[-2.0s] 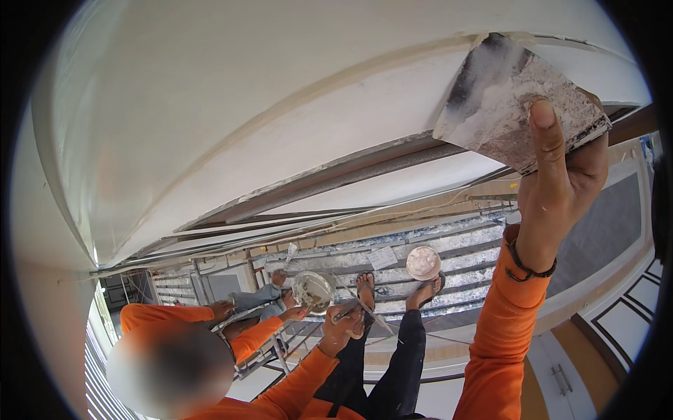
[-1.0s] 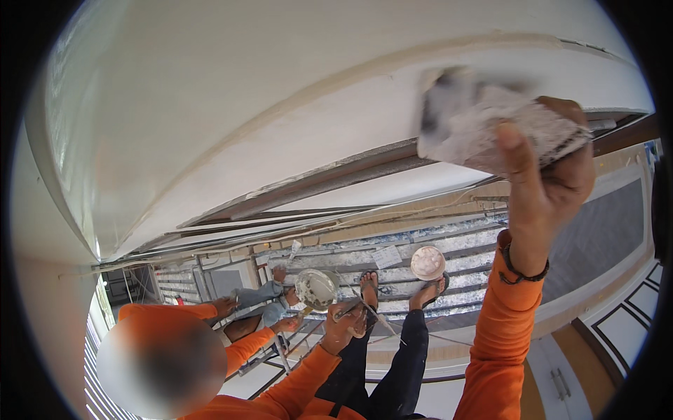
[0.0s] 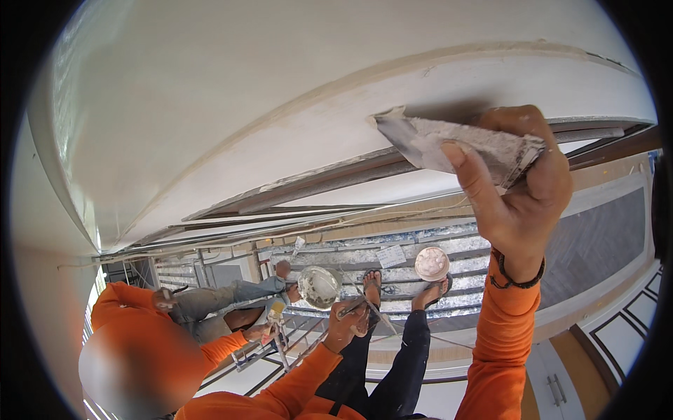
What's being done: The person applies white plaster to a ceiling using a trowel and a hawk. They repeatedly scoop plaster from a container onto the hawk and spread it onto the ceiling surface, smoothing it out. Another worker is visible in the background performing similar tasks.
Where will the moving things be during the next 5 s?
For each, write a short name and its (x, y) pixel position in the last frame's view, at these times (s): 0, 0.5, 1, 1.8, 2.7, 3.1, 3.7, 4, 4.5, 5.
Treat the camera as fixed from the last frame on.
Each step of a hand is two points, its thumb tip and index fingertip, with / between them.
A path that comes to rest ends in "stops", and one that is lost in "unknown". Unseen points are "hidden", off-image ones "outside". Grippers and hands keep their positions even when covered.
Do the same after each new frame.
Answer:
small flat metal putty scraper: (461, 147) (478, 125) (479, 117) (413, 156) (395, 149) (427, 135) (392, 146) (412, 146) (401, 149) (362, 160)
right hand: (455, 152)/(481, 120) (484, 135)/(510, 105) (497, 131)/(518, 98) (421, 161)/(445, 132) (394, 157)/(425, 134) (444, 146)/(480, 119) (391, 160)/(432, 128) (420, 155)/(461, 124) (403, 156)/(442, 128) (361, 167)/(397, 137)

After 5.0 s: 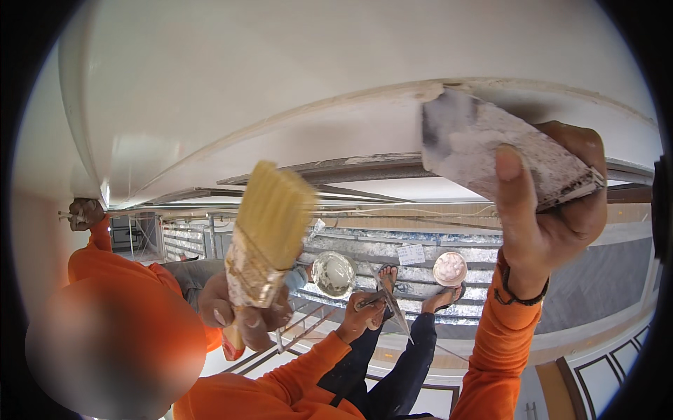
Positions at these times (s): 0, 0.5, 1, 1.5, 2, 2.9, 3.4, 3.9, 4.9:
small flat metal putty scraper: (501, 150) (469, 161) (516, 262) (556, 336) (585, 338) (569, 333) (536, 346) (518, 338) (533, 305)
large steel trowel with wooden handle: (392, 304) (392, 304) (412, 304) (466, 302) (510, 285) (525, 276) (527, 300) (473, 292) (466, 273)
left hand: (381, 304)/(381, 309) (381, 303)/(381, 308) (403, 284)/(399, 277) (461, 253)/(483, 251) (523, 238)/(529, 239) (532, 252)/(532, 241) (536, 267)/(525, 284) (464, 267)/(474, 255) (483, 280)/(472, 275)
right hand: (500, 157)/(537, 138) (461, 168)/(506, 133) (533, 263)/(540, 249) (548, 345)/(560, 332) (574, 348)/(592, 339) (569, 343)/(576, 329) (538, 349)/(545, 335) (523, 343)/(527, 329) (542, 311)/(542, 298)

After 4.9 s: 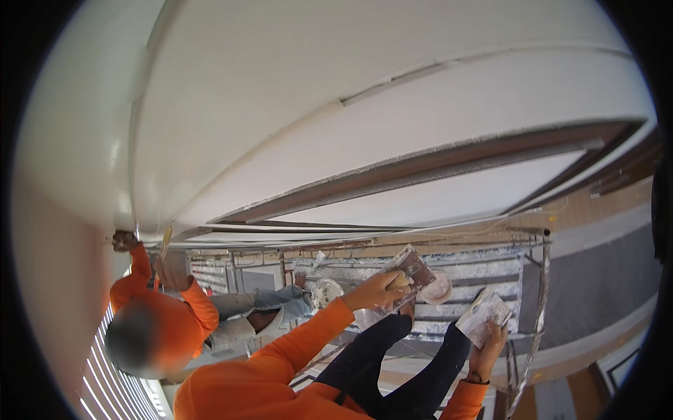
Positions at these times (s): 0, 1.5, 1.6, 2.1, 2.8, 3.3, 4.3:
small flat metal putty scraper: (484, 317) (481, 256) (479, 257) (450, 280) (439, 295) (445, 297) (441, 287)
large steel trowel with wooden handle: (394, 286) (412, 276) (409, 278) (402, 291) (399, 294) stops
left hand: (409, 292)/(406, 288) (414, 290)/(411, 282) (412, 291)/(408, 283) (403, 305)/(398, 299) (401, 311)/(398, 301) stops
right hand: (493, 324)/(498, 310) (487, 256)/(485, 250) (486, 256)/(484, 250) (453, 281)/(452, 276) (445, 296)/(439, 290) (447, 294)/(442, 293) (445, 290)/(443, 284)

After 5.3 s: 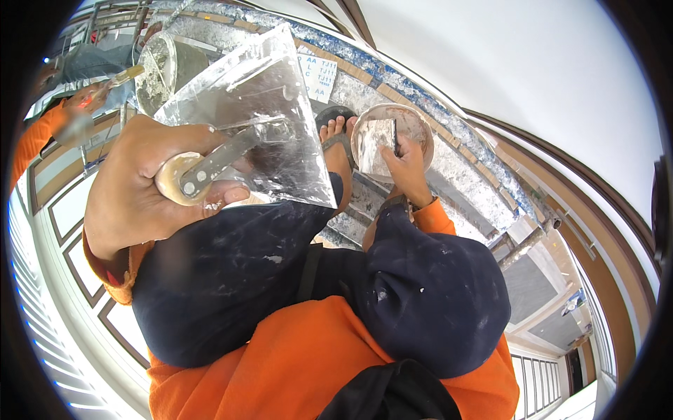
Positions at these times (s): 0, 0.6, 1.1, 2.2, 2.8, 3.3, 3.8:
small flat metal putty scraper: (376, 145) (409, 141) (487, 107) (481, 214) (497, 212) (563, 234) (578, 164)
large steel trowel with wooden handle: (250, 126) (265, 141) (183, 81) (289, 228) (337, 250) (264, 212) (242, 30)
right hand: (379, 149)/(377, 142) (421, 149)/(421, 131) (478, 139)/(512, 104) (453, 246)/(464, 263) (449, 249)/(469, 277) (488, 229)/(583, 283) (575, 198)/(587, 174)

